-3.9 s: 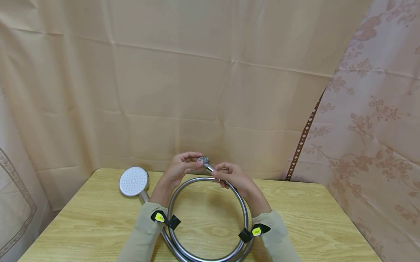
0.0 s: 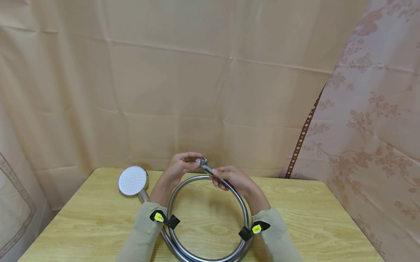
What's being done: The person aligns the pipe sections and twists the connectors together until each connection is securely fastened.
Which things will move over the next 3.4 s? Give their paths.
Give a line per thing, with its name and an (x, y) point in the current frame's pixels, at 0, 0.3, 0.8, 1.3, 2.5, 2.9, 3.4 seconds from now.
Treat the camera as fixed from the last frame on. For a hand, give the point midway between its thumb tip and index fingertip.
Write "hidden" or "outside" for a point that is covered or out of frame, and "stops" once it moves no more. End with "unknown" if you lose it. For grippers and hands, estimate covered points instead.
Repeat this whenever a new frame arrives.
left hand: (201, 160) (202, 160) (202, 160) (202, 160) (200, 162) (199, 163) (200, 168)
right hand: (212, 176) (212, 176) (212, 175) (212, 173) (220, 178) (220, 176) (221, 180)

